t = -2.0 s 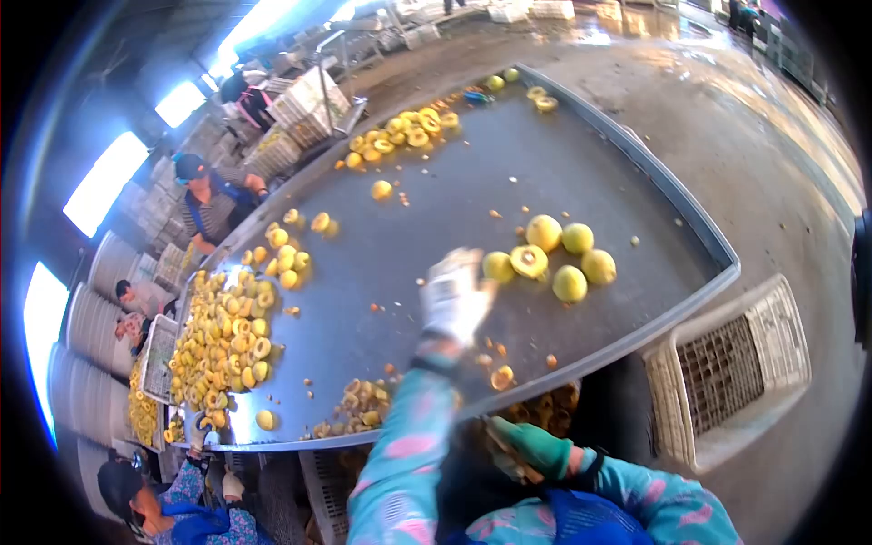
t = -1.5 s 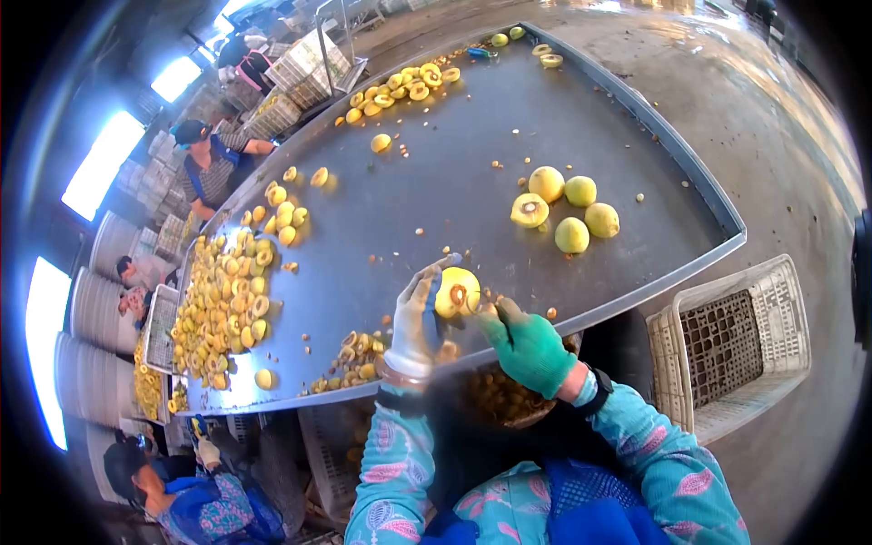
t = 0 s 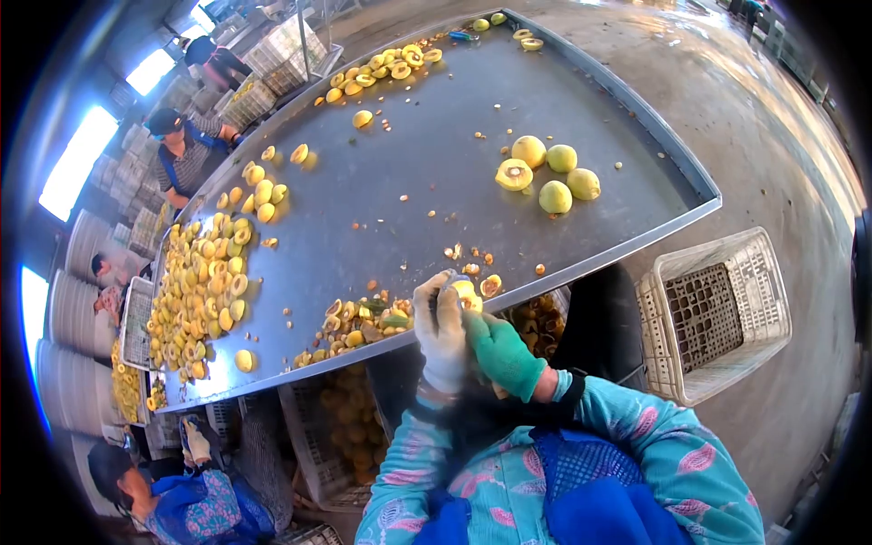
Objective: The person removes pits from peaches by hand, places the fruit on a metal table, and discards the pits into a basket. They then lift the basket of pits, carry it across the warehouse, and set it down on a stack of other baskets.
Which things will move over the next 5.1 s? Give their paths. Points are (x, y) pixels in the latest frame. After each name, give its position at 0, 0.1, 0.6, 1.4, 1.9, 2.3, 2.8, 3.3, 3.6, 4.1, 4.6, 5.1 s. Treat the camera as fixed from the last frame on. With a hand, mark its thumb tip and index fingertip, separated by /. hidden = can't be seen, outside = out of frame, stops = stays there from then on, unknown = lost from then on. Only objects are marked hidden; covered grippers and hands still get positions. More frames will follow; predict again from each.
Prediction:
wooden-handled pitting knife: (490, 365) (491, 347) (481, 381) (588, 148) (481, 244) (471, 301) (472, 352) (485, 374) (487, 337) (470, 305) (480, 372) (458, 381)
yellow peach half: (465, 296) (465, 293) (460, 317) hidden hidden hidden hidden hidden hidden hidden hidden hidden
yellow peach half: (529, 151) (529, 151) (529, 151) (538, 146) (428, 229) (433, 272) (443, 289) (343, 387) hidden hidden hidden hidden
yellow peach half: (514, 174) (514, 174) (514, 174) (514, 174) (514, 174) (514, 174) (514, 174) (514, 174) (446, 248) (444, 283) (458, 301) (451, 308)
yellow peach half: (555, 198) (555, 198) (555, 198) (555, 198) (477, 241) (478, 253) stops
yellow peach half: (583, 184) (583, 184) (583, 184) (583, 184) (523, 251) (517, 264) stops
yellow peach half: (561, 158) (561, 158) (561, 158) (562, 161) (508, 221) stops
left hand: (450, 287)/(448, 274) (453, 284)/(454, 272) (443, 296)/(458, 290) (540, 154)/(534, 128) (413, 213)/(424, 197) (412, 257)/(420, 244) (424, 279)/(424, 262) (342, 365)/(317, 354) (444, 239)/(427, 226) (417, 267)/(426, 258) (438, 284)/(440, 274) (433, 292)/(443, 285)
right hand: (468, 311)/(461, 326) (471, 309)/(461, 327) (462, 331)/(460, 371) (580, 148)/(585, 145) (478, 245)/(485, 236) (445, 298)/(459, 288) (442, 316)/(444, 321) (471, 338)/(463, 368) (474, 317)/(476, 331) (451, 303)/(469, 303) (451, 319)/(447, 340) (439, 320)/(445, 358)

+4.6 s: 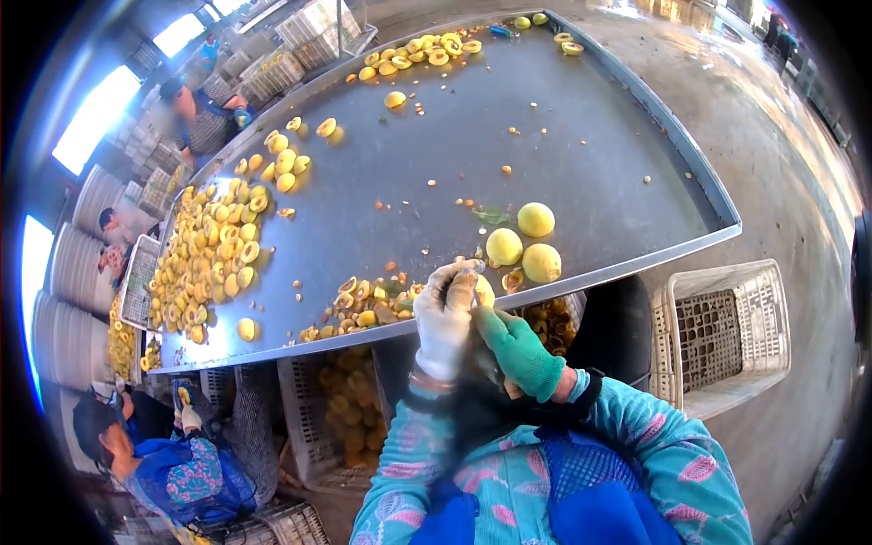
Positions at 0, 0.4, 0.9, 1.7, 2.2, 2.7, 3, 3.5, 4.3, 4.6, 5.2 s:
wooden-handled pitting knife: (500, 365) (477, 373) (504, 384) (514, 295) (488, 370) (538, 353) (528, 290) (507, 305) (509, 341) (513, 368) (560, 274)
yellow peach half: (504, 247) (504, 247) (504, 247) (493, 268) (379, 332) hidden hidden hidden hidden hidden hidden
yellow peach half: (541, 263) (541, 263) (541, 263) (541, 263) (541, 263) (532, 247) (505, 267) (499, 279) (501, 289) hidden hidden
yellow peach half: (535, 219) (535, 219) (535, 219) (535, 219) (535, 219) (535, 219) (535, 219) (535, 219) (535, 219) (535, 219) (505, 224)
left hand: (467, 271)/(470, 262) (461, 279)/(471, 274) (358, 335)/(340, 328) (477, 246)/(486, 241) (384, 309)/(384, 308) (539, 251)/(535, 229) (488, 247)/(510, 236) (474, 268)/(481, 251) (480, 267)/(488, 261) (357, 328)/(333, 316) (504, 197)/(517, 196)
right hand: (478, 309)/(470, 329) (466, 308)/(466, 347) (485, 345)/(482, 371) (493, 298)/(503, 290) (470, 326)/(470, 363) (526, 323)/(523, 347) (514, 293)/(525, 294) (501, 303)/(507, 306) (501, 309)/(495, 322) (501, 328)/(497, 353) (551, 273)/(553, 274)

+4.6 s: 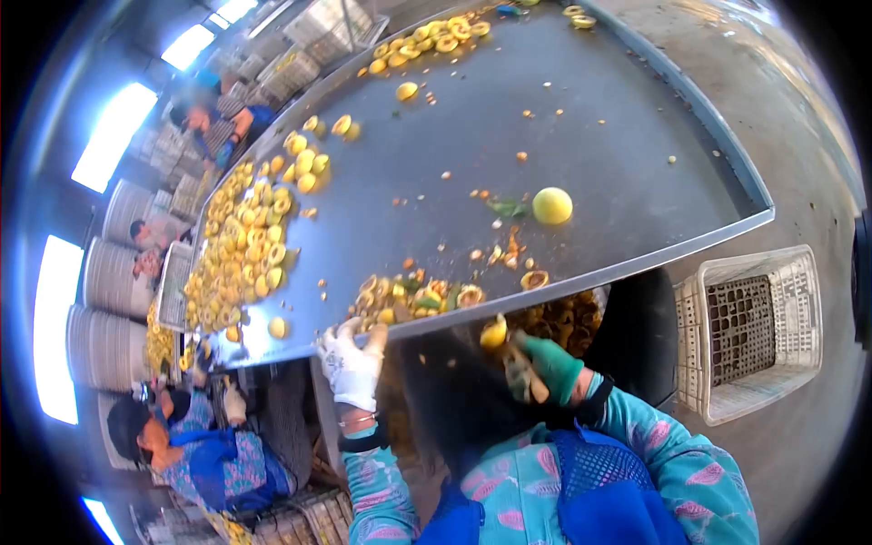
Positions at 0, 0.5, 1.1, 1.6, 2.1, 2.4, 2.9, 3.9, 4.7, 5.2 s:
wooden-handled pitting knife: (526, 368) (573, 272) (527, 292) (509, 379) (507, 322) (623, 157) (649, 180) stops
empty white plastic crate: (745, 331) (745, 331) (745, 331) (745, 331) (745, 331) (745, 331) (745, 331) (745, 331) (751, 314) (764, 387)
yellow peach half: (552, 206) (516, 217) (520, 270) (510, 304) hidden hidden hidden hidden hidden hidden
heap of peach pits and scraps: (406, 298) (406, 298) (406, 298) (406, 298) (406, 298) (414, 298) (476, 277) hidden hidden hidden
left hand: (373, 328)/(350, 318) (510, 191)/(527, 188) (512, 247)/(516, 244) (494, 275)/(505, 274) (338, 343)/(316, 341) (375, 282)/(358, 276) (469, 257)/(460, 251) (554, 431)/(551, 406) (504, 279)/(494, 269) (617, 304)/(620, 285)
right hand: (515, 326)/(509, 353) (560, 273)/(565, 272) (513, 294)/(521, 293) (498, 315)/(489, 349) (502, 327)/(512, 314) (619, 160)/(623, 160) (507, 279)/(497, 244) (584, 436)/(596, 414) (699, 389)/(705, 388) (720, 495)/(720, 490)

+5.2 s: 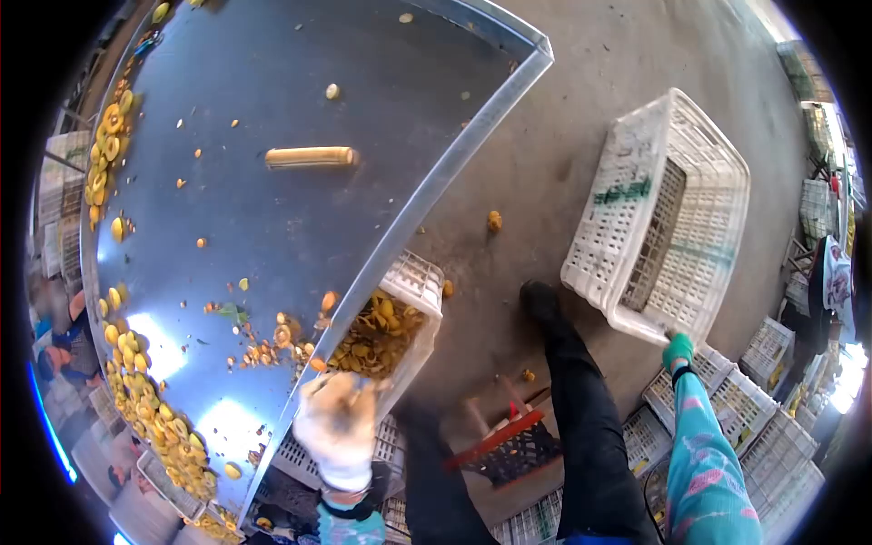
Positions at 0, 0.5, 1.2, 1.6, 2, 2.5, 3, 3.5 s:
white basket of peach pits: (379, 334) (368, 333) (395, 303) (514, 284) (611, 171) outside outside outside
empty white plastic crate: (658, 218) (669, 37) stops
left hand: (354, 377)/(337, 367) (350, 391)/(321, 400) (400, 400)/(380, 398) (373, 328)/(380, 333) (489, 201)/(500, 218) outside outside unknown
right hand: (668, 337)/(666, 330) (605, 219)/(607, 219) (470, 310)/(471, 312) (619, 239)/(619, 241) (692, 129)/(697, 134) outside outside outside

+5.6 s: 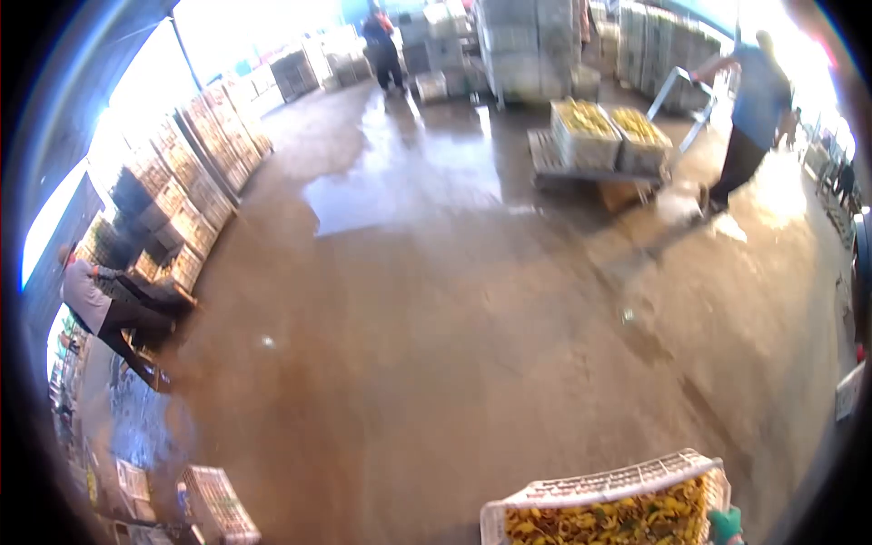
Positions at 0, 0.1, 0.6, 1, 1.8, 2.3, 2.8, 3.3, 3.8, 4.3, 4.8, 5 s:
white basket of peach pits: (606, 515) (596, 485) (448, 297) (424, 203) (405, 115) (406, 101) (409, 90) (417, 111) (406, 108) (406, 106) (410, 109) (413, 116)
left hand: (499, 543)/outside (471, 501)/(477, 510) (364, 224)/(365, 234) (353, 139)/(356, 147) (366, 77)/(366, 81) (374, 69)/(374, 73) (392, 60)/(391, 62) (407, 82)/(405, 85) (407, 83)/(406, 85) (406, 82)/(405, 85) (404, 81)/(404, 83) (387, 73)/(386, 72)
right hand: (713, 513)/(710, 519) (699, 513)/(698, 519) (496, 290)/(496, 297) (439, 181)/(440, 185) (413, 92)/(412, 94) (420, 80)/(419, 81) (417, 70)/(415, 71) (419, 93)/(417, 95) stops

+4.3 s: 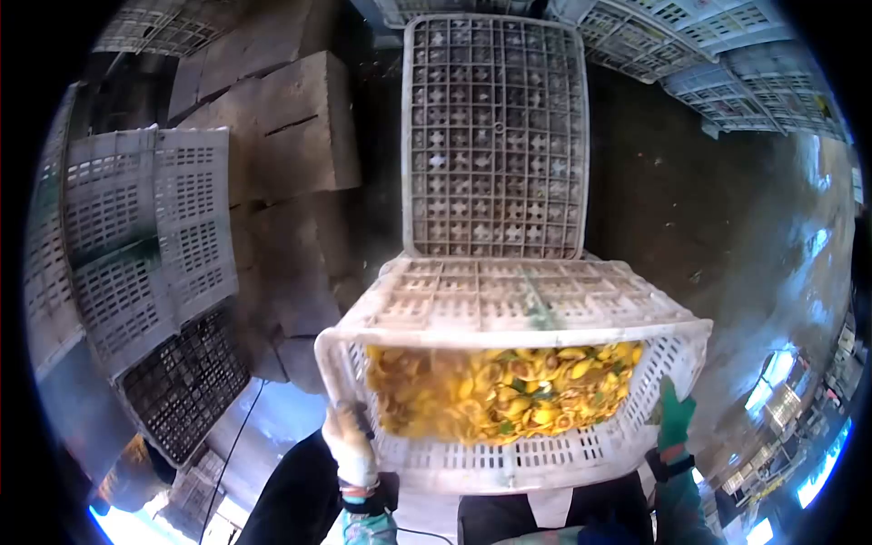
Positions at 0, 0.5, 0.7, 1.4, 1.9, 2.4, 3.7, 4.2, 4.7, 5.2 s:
white basket of peach pits: (507, 392) (507, 374) (506, 354) (501, 366) (471, 350) (471, 350) (471, 350) outside outside outside
long metal hook rod: (232, 456) (232, 456) (232, 456) (210, 544) hidden outside (663, 444) (685, 470) outside outside
white crate of peach scraps: (388, 322) (388, 322) (388, 322) (388, 322) (388, 322) (388, 322) (388, 322) outside outside outside
left hand: (343, 398)/(362, 403) (349, 423)/(360, 420) (233, 506)/(217, 501) outside unknown
right hand: (666, 375)/(662, 392) (654, 387)/(648, 398) (658, 389)/(656, 399) (563, 446)/(568, 442) outside unknown

